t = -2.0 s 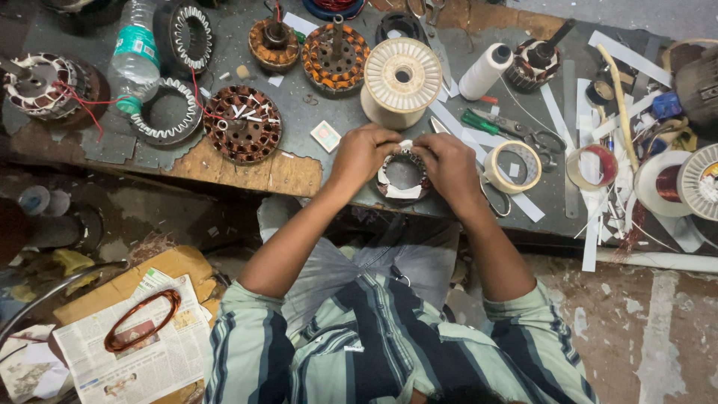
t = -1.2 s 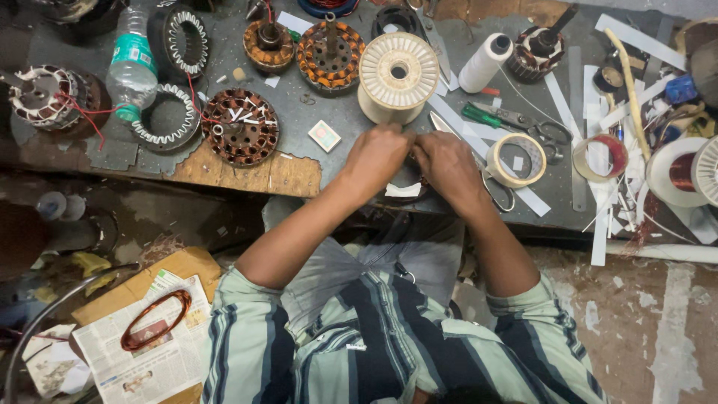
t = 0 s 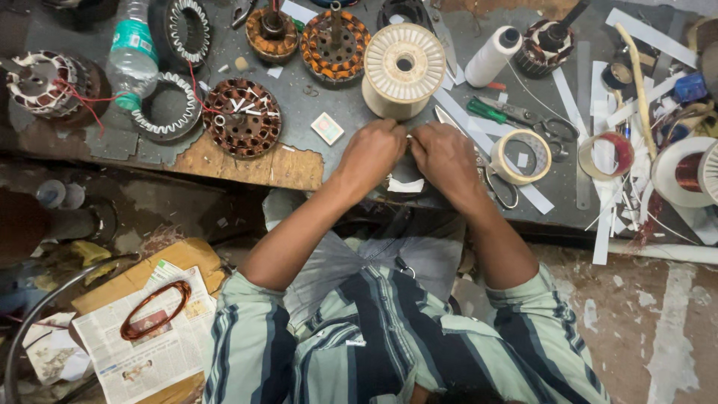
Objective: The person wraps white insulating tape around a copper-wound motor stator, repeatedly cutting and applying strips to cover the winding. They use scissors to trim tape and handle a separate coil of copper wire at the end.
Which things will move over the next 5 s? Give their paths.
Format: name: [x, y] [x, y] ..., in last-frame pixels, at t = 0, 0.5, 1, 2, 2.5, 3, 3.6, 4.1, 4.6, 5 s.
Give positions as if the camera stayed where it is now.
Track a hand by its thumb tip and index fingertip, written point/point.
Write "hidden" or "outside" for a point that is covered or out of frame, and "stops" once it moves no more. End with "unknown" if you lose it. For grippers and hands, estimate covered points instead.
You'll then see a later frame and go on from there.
roll of cream masking tape: [522, 157] [522, 157] [522, 157] [460, 168] [545, 345] [539, 182] [531, 176] stops
left hand: [402, 140]/[397, 140] [392, 140]/[394, 138] [366, 179]/[370, 174] [427, 183]/[413, 145] [379, 335]/[368, 307] [373, 328]/[375, 313] [402, 141]/[389, 111] [404, 140]/[399, 114] [413, 139]/[409, 133] [409, 138]/[408, 138]
right hand: [411, 140]/[417, 136] [437, 192]/[438, 170] [449, 155]/[434, 133] [456, 200]/[460, 180] [475, 328]/[478, 311] [518, 185]/[523, 187] [438, 153]/[443, 150] [431, 153]/[436, 149] [426, 156]/[435, 153] [425, 155]/[436, 147]

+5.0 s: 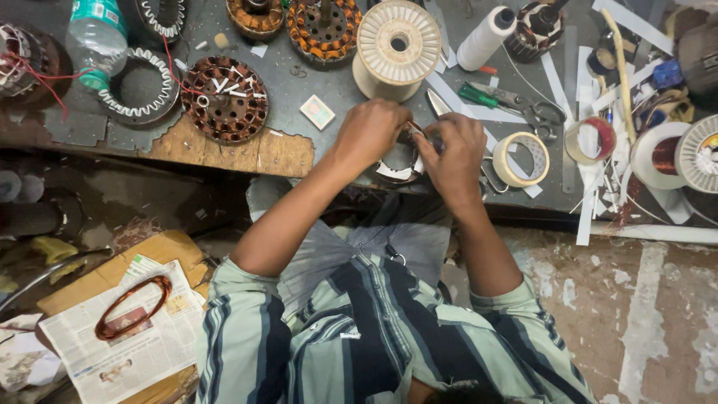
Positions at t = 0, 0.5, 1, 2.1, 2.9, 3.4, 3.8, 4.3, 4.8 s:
small copper-wound stator ring with white tape: [399, 157] [399, 158] [402, 157] [394, 163] [400, 157] [404, 158] [422, 163] [413, 164] [410, 160]
left hand: [402, 122]/[401, 121] [403, 124]/[400, 120] [401, 122]/[400, 110] [400, 133]/[400, 129] [384, 140]/[386, 134] [373, 144]/[375, 132] [426, 166]/[427, 162] [428, 167]/[426, 161] [399, 170]/[420, 152]
right hand: [418, 140]/[429, 132] [415, 135]/[422, 119] [415, 131]/[420, 123] [417, 135]/[422, 135] [418, 137]/[429, 137] [440, 180]/[440, 173] [434, 182]/[431, 172] [426, 181]/[425, 176] [444, 194]/[441, 177]

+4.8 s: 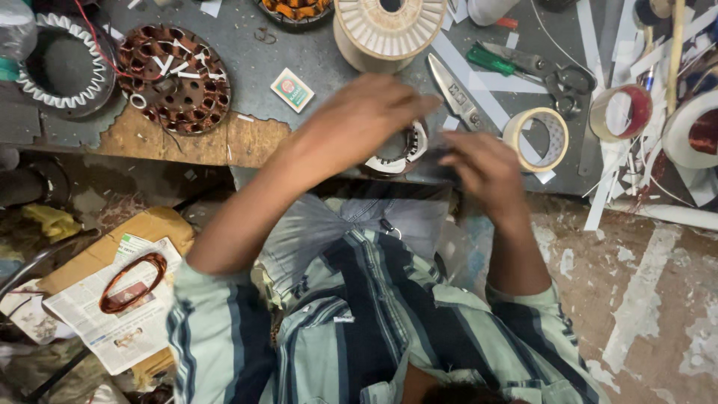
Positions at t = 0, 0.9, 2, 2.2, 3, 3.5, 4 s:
small copper-wound stator ring with white tape: [394, 144] [396, 118] [459, 118] [462, 116] [453, 126] [479, 109] [546, 112]
cream ribbed plastic spool: [388, 22] [388, 22] [388, 22] [388, 22] [388, 22] outside [402, 30]
left hand: [390, 133]/[415, 109] [328, 141]/[318, 109] [403, 169]/[409, 163] [402, 159]/[407, 155] [414, 178]/[409, 167] [361, 52]/[368, 5] [372, 59]/[395, 23]
right hand: [444, 156]/[442, 137] [398, 176]/[403, 132] [511, 152]/[486, 128] [508, 158]/[482, 134] [474, 177]/[466, 150] [494, 163]/[493, 135] [592, 164]/[567, 138]

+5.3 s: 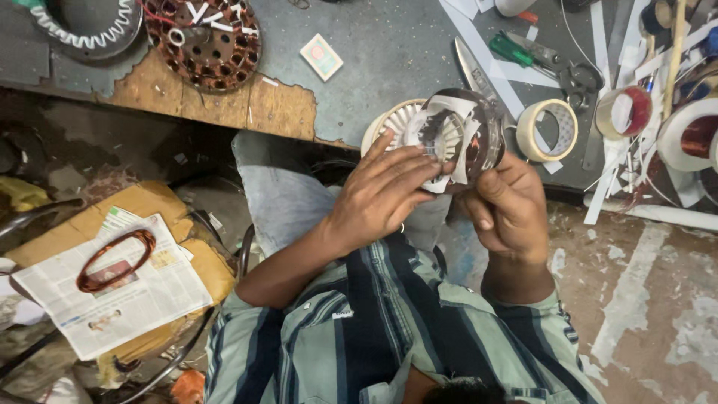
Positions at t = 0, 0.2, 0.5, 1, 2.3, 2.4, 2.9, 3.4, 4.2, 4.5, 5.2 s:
small copper-wound stator ring with white tape: [454, 140] [454, 155] [466, 152] [467, 143] [458, 143] [460, 141] [511, 115] stops
roll of cream masking tape: [546, 130] [546, 130] [546, 130] [546, 130] [546, 130] [546, 130] [577, 130] [658, 117] stops
large steel tailor's scissors: [485, 90] [485, 90] [485, 90] [485, 90] [485, 90] [485, 90] [485, 90] [575, 130] [657, 215] [665, 234] [650, 237]
long white insulation paper strip: [494, 73] [494, 73] [494, 73] [494, 73] [494, 73] [494, 73] [494, 73] [494, 73] [494, 73] [600, 116] [582, 243]
left hand: [428, 200]/[435, 166] [416, 196]/[434, 173] [421, 214]/[417, 177] [405, 198]/[393, 159] [380, 156]/[381, 154] [380, 151]/[380, 145] [478, 258]/[486, 234] [512, 165]/[524, 153] [492, 210]/[502, 205] [529, 178]/[545, 161] [526, 190]/[525, 179]
right hand: [491, 173]/[466, 158] [478, 196]/[457, 171] [433, 210]/[450, 193] [425, 200]/[441, 182] [419, 187]/[429, 174] [417, 184]/[425, 168] [538, 158]/[549, 148] [505, 180]/[515, 164] [537, 249]/[535, 240] [541, 249]/[543, 240] [541, 208]/[550, 213]

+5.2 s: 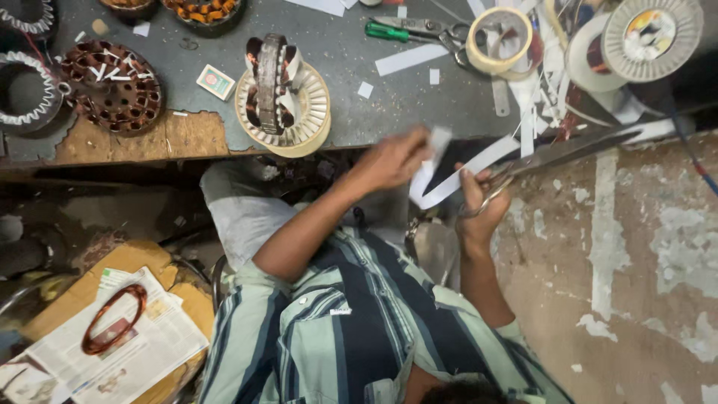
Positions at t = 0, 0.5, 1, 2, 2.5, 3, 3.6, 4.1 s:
large steel tailor's scissors: [518, 168] [435, 100] [425, 83] [410, 178] [395, 184] [401, 184] [397, 187] [441, 162]
long white insulation paper strip: [432, 193] [371, 150] [354, 150] [380, 136] [377, 136] [375, 133] [382, 136] [418, 183]
left hand: [432, 158]/[430, 147] [374, 163]/[378, 144] [364, 165]/[372, 144] [369, 157]/[367, 147] [366, 153]/[364, 141] [362, 150]/[361, 139] [372, 150]/[369, 141] [398, 198]/[403, 187]
right hand: [468, 173]/[479, 176] [417, 117]/[423, 99] [405, 122]/[412, 113] [411, 223]/[404, 222] [395, 229]/[402, 225] [400, 227]/[406, 228] [401, 231]/[404, 229] [409, 203]/[409, 202]

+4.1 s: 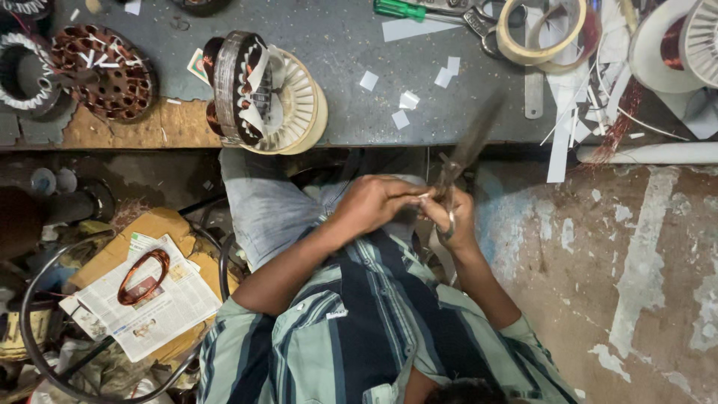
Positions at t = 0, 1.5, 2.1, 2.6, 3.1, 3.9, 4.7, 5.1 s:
large steel tailor's scissors: [452, 171] [409, 184] [446, 164] [403, 183] [406, 184] [408, 186] [450, 161] [397, 182]
long white insulation paper strip: [422, 196] [388, 141] [408, 193] [384, 139] [383, 140] [387, 141] [408, 193] [377, 130]
left hand: [408, 199]/[415, 187] [378, 144]/[381, 132] [393, 193]/[401, 182] [363, 145]/[366, 133] [362, 147]/[366, 134] [376, 144]/[378, 133] [403, 195]/[411, 183] [370, 134]/[367, 118]
right hand: [423, 202]/[423, 200] [408, 224]/[416, 220] [418, 191]/[420, 192] [401, 222]/[405, 217] [401, 224]/[410, 218] [407, 223]/[414, 220] [422, 189]/[421, 190] [396, 214]/[396, 206]

